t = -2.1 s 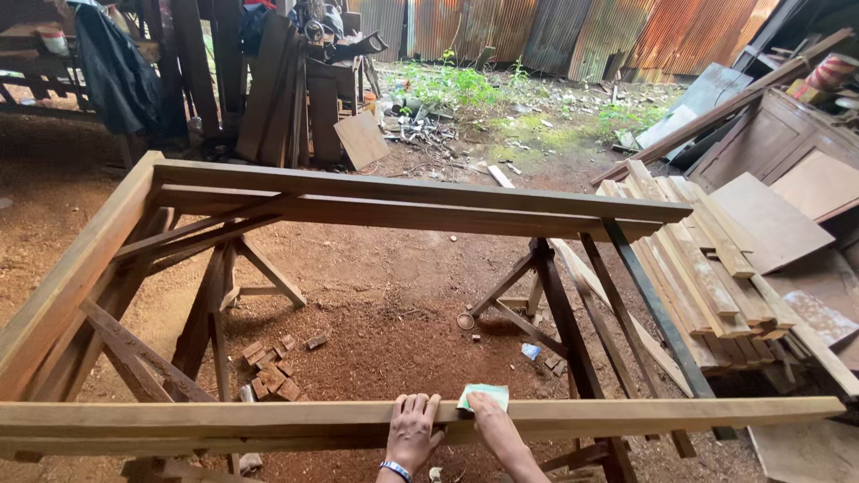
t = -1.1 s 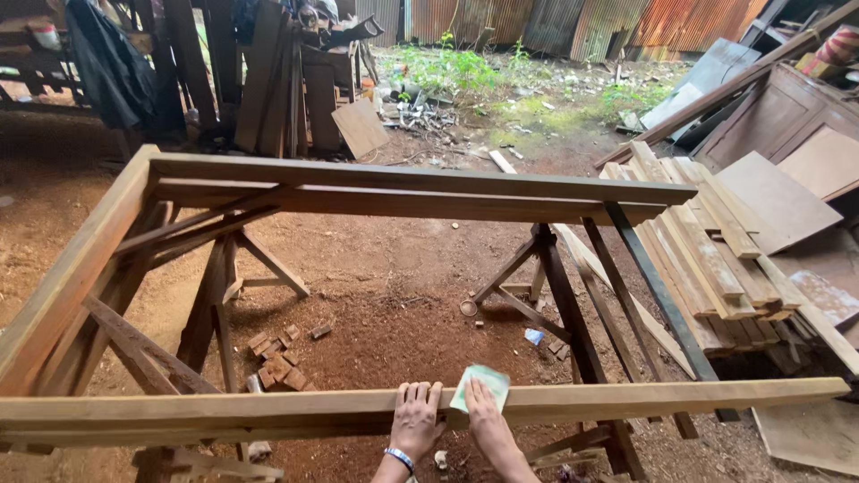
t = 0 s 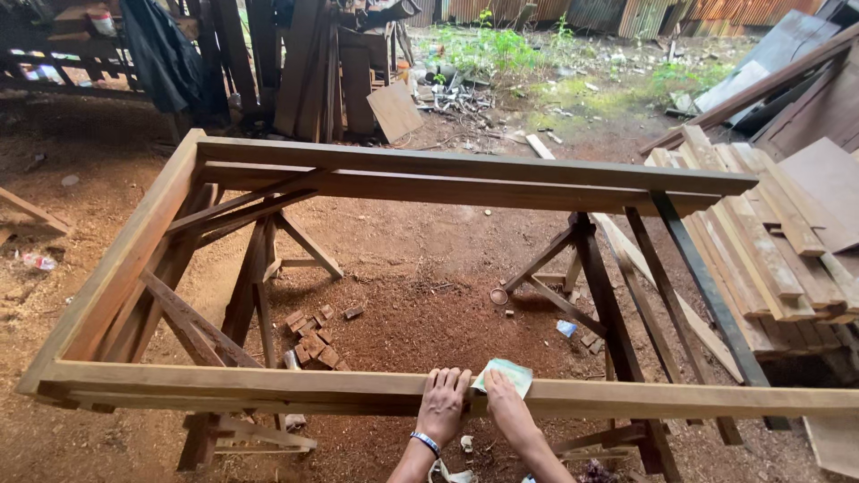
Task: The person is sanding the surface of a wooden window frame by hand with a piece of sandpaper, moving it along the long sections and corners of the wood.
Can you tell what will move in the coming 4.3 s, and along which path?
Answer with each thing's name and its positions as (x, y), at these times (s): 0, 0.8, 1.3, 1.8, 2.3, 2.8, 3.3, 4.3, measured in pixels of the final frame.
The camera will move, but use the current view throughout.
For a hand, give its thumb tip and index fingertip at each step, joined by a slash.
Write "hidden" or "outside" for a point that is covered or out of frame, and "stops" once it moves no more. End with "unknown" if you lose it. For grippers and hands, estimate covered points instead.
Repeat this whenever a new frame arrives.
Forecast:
pale green sandpaper: (503, 378) (499, 379) (497, 373) (503, 394) (509, 382) (505, 391) (496, 388) (483, 378)
left hand: (466, 409)/(467, 373) (428, 463)/(427, 438) outside outside outside (442, 436)/(436, 382) (442, 419)/(436, 374) (451, 406)/(443, 363)
right hand: (497, 391)/(487, 368) (502, 399)/(487, 372) (494, 402)/(483, 367) (498, 410)/(488, 396) (509, 404)/(494, 374) (510, 417)/(492, 378) (492, 415)/(483, 377) (489, 403)/(470, 369)

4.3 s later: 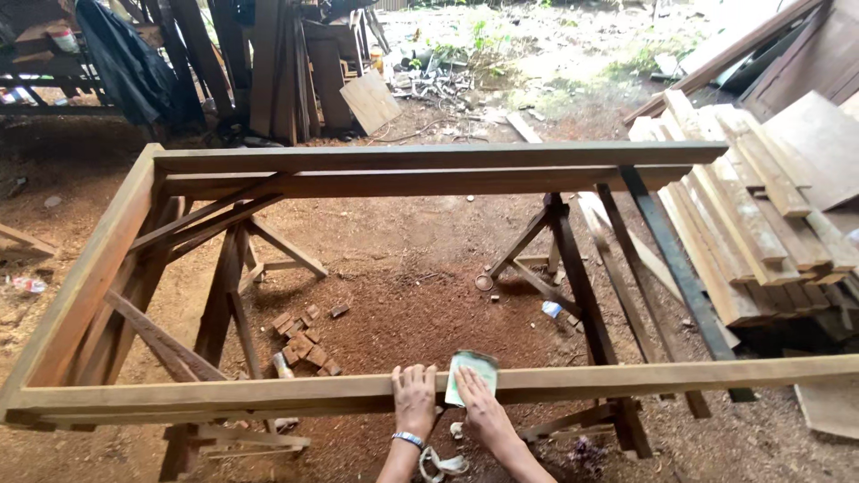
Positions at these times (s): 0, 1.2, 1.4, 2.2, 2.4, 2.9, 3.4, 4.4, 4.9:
pale green sandpaper: (472, 378) (516, 368) (518, 366) (538, 361) (537, 361) (542, 361) (544, 373) stops
left hand: (441, 409)/(430, 366) (439, 408)/(429, 369) (438, 405)/(428, 365) (438, 399)/(426, 365) (437, 398)/(426, 364) (434, 403)/(423, 364) (433, 406)/(421, 370) (442, 425)/(429, 390) (444, 428)/(430, 396)
right hand: (479, 403)/(459, 370) (526, 393)/(506, 363) (532, 385)/(511, 356) (538, 386)/(527, 357) (538, 387)/(525, 353) (549, 383)/(533, 356) (557, 395)/(534, 360) (549, 402)/(540, 370) (550, 400)/(538, 371)

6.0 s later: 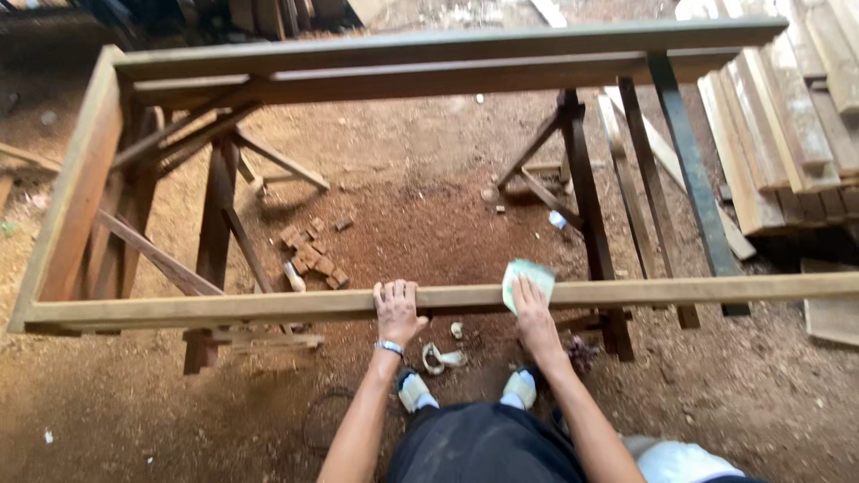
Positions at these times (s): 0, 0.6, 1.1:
pale green sandpaper: (529, 286) (507, 293) (506, 282)
right hand: (526, 311)/(519, 278) (516, 313)/(496, 281) (511, 307)/(495, 274)

